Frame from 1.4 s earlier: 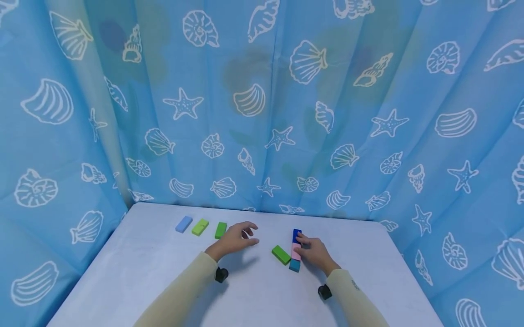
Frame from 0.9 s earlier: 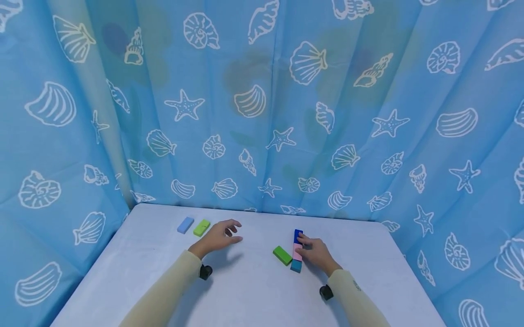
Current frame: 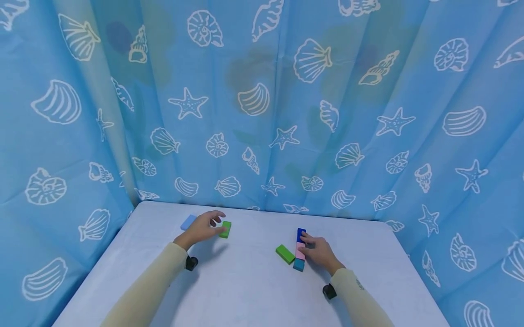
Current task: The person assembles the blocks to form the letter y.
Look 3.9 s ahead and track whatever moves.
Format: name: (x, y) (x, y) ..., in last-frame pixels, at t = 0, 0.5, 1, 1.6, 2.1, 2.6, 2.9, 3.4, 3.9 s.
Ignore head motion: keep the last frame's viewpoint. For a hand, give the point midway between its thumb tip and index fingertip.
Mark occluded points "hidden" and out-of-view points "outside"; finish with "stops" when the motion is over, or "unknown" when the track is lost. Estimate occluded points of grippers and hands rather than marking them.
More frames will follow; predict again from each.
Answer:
green rectangular block: (225, 229) (225, 229) (225, 229) (227, 228) (227, 232) (229, 232) (235, 233) (243, 237) (247, 237)
left hand: (234, 220) (234, 215) (237, 222) (238, 222) (236, 225) (236, 226) (242, 228) (251, 229) (254, 232)

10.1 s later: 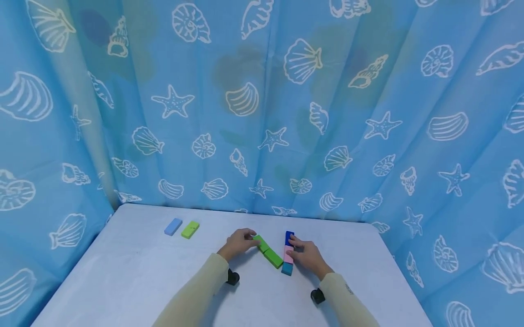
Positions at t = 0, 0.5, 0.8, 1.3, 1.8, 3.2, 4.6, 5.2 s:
lime yellow-green block: (191, 229) (191, 229) (191, 229) (191, 229) (191, 229) (198, 232) (209, 250) (223, 262)
left hand: (264, 235) (250, 224) (238, 221) (221, 216) (205, 216) (208, 227) (219, 246) (232, 256)

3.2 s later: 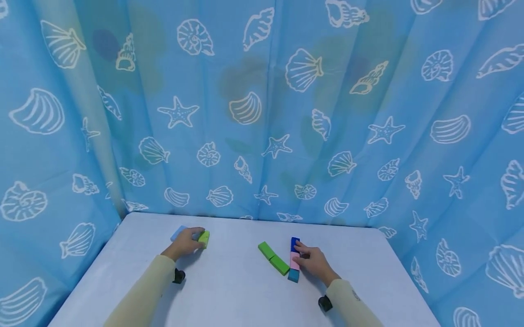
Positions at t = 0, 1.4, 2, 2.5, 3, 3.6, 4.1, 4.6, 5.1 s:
lime yellow-green block: (204, 239) (214, 257) (229, 269) (244, 279) (256, 285) (262, 290) (272, 293) (285, 296) (291, 291)
left hand: (213, 234) (225, 252) (238, 263) (253, 273) (264, 280) (270, 285) (280, 291) (292, 294) (297, 290)

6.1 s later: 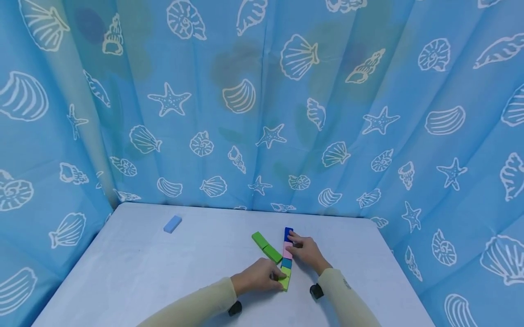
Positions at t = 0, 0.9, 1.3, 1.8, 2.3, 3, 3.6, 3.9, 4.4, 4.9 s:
light blue block: (173, 223) (173, 223) (173, 223) (173, 223) (173, 223) (173, 223) (173, 223) (172, 225) (178, 226) (181, 230)
left hand: (291, 277) (277, 265) (260, 251) (243, 243) (220, 224) (192, 210) (186, 214) (185, 224) (187, 222) (191, 227)

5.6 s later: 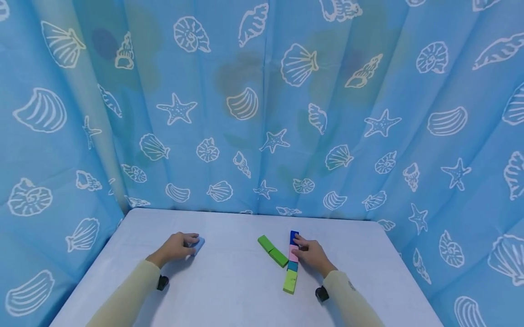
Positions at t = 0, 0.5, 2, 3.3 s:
light blue block: (197, 245) (211, 257) (267, 305) (286, 303)
left hand: (208, 242) (220, 254) (275, 303) (294, 298)

